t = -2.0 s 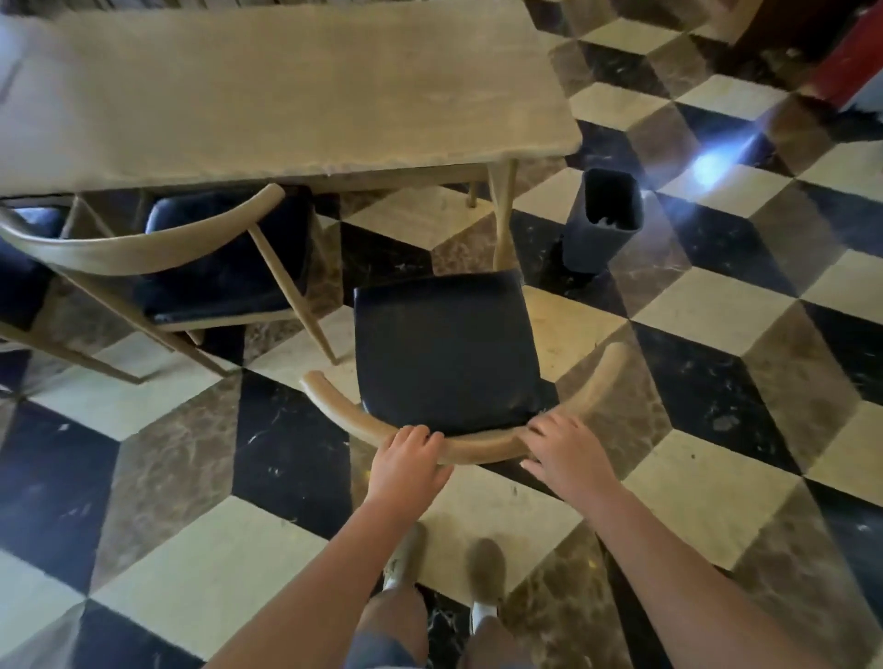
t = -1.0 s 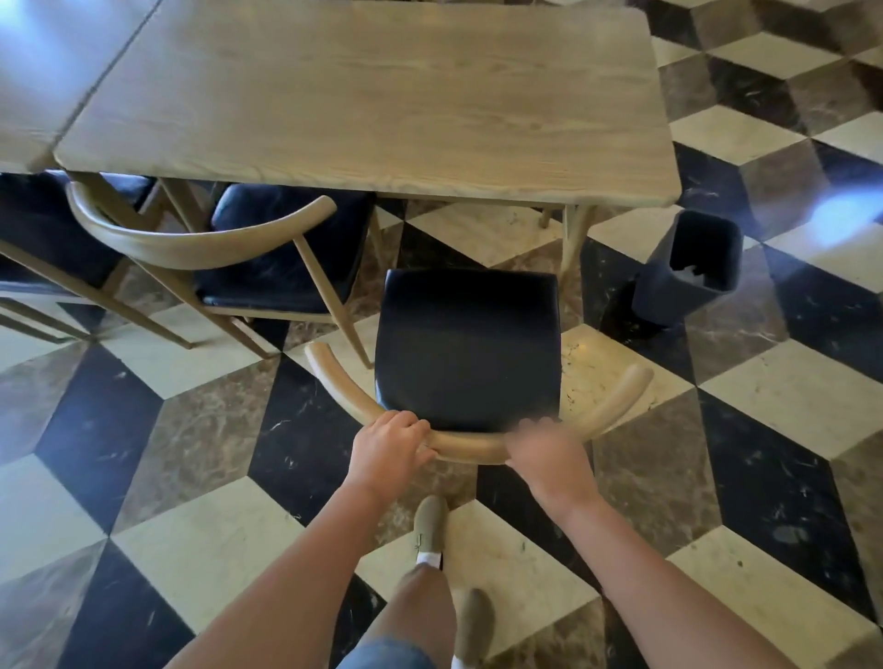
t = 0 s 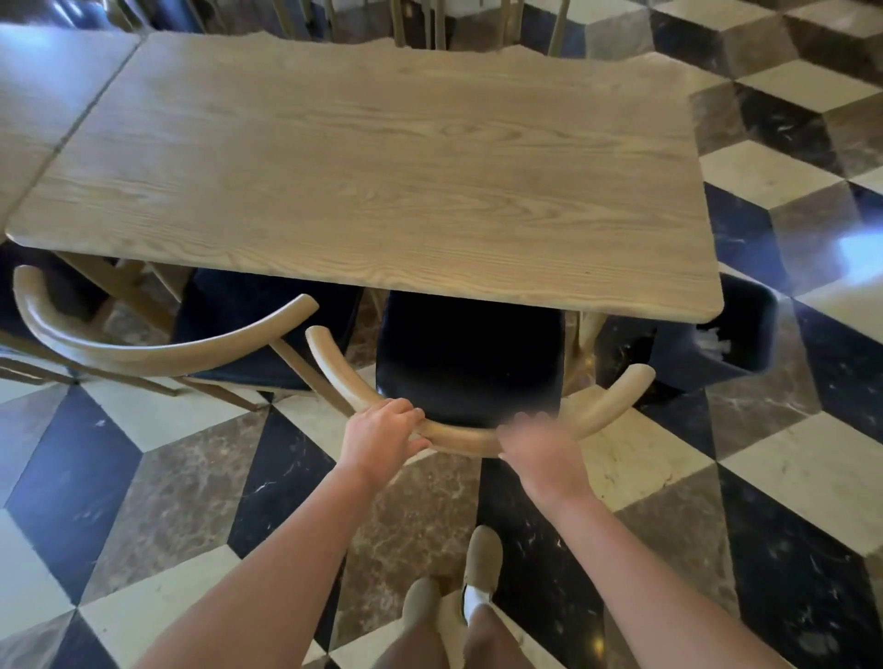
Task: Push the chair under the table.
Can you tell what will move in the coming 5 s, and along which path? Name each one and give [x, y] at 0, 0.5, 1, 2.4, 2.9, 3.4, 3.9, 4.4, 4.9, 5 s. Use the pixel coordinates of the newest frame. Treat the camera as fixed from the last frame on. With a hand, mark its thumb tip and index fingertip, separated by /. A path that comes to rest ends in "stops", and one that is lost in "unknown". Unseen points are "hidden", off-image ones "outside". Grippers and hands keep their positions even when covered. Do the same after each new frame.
wooden chair with black seat: [469, 370] [472, 361] [472, 359] [511, 355] stops
left hand: [433, 433]/[427, 403] [418, 445]/[413, 413] [437, 419]/[429, 384] outside outside outside outside outside outside outside
right hand: [516, 467]/[514, 440] [514, 451]/[510, 427] [499, 435]/[504, 405] outside outside outside outside outside outside outside

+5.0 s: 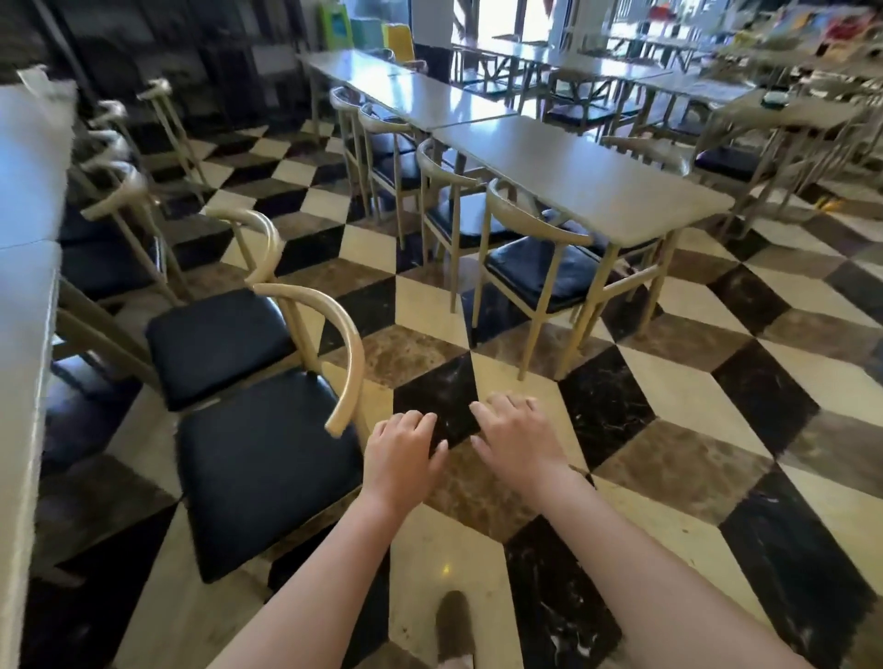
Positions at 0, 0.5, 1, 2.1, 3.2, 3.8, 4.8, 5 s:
wooden chair with black seat: [269, 458] [269, 458] [269, 458] [286, 445] [196, 500] [144, 538] [122, 542] [121, 541]
left hand: [446, 439]/[433, 417] [411, 306]/[398, 301] [357, 281]/[345, 287] [359, 330]/[342, 337] [252, 378]/[233, 391] [179, 424]/[154, 440] [158, 408]/[125, 424] [162, 361]/[152, 377]
right hand: [470, 436]/[473, 403] [428, 302]/[425, 285] [367, 270]/[349, 263] [356, 307]/[334, 319] [268, 347]/[242, 362] [193, 387]/[158, 407] [161, 383]/[130, 396] [171, 349]/[159, 353]

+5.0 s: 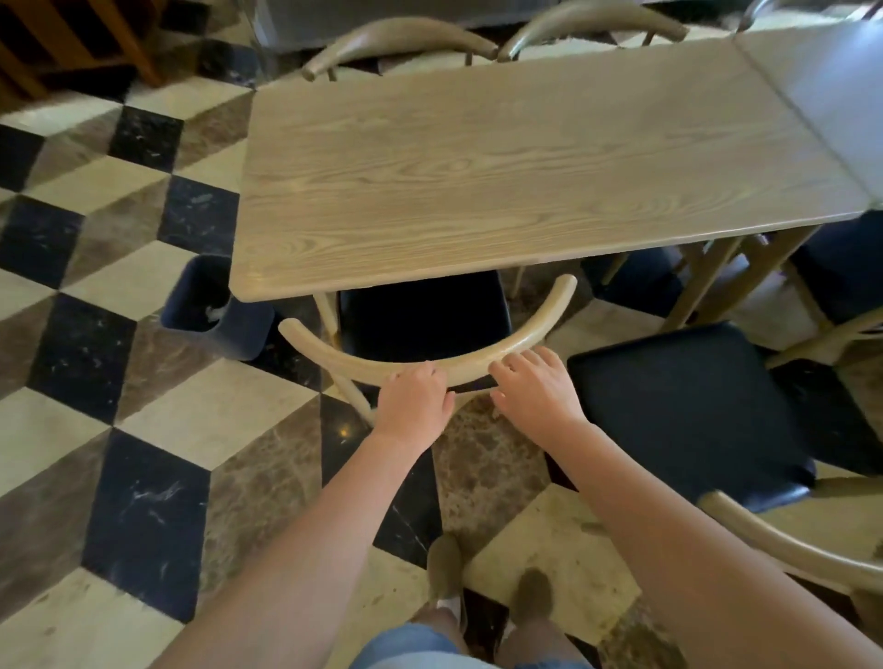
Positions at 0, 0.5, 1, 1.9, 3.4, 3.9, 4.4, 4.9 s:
wooden chair with black seat: [693, 421] [693, 421] [693, 421] [691, 429] [639, 362] [619, 324] [616, 316] [615, 317]
left hand: [455, 382]/[445, 370] [732, 536]/[707, 497] outside outside [824, 439]/[795, 413] [756, 371]/[737, 350] [742, 340]/[725, 320] [741, 337]/[721, 318]
right hand: [492, 389]/[494, 373] [776, 537]/[765, 497] outside outside outside/[856, 408] [833, 378]/[810, 348] [818, 338]/[796, 308] [801, 340]/[795, 315]

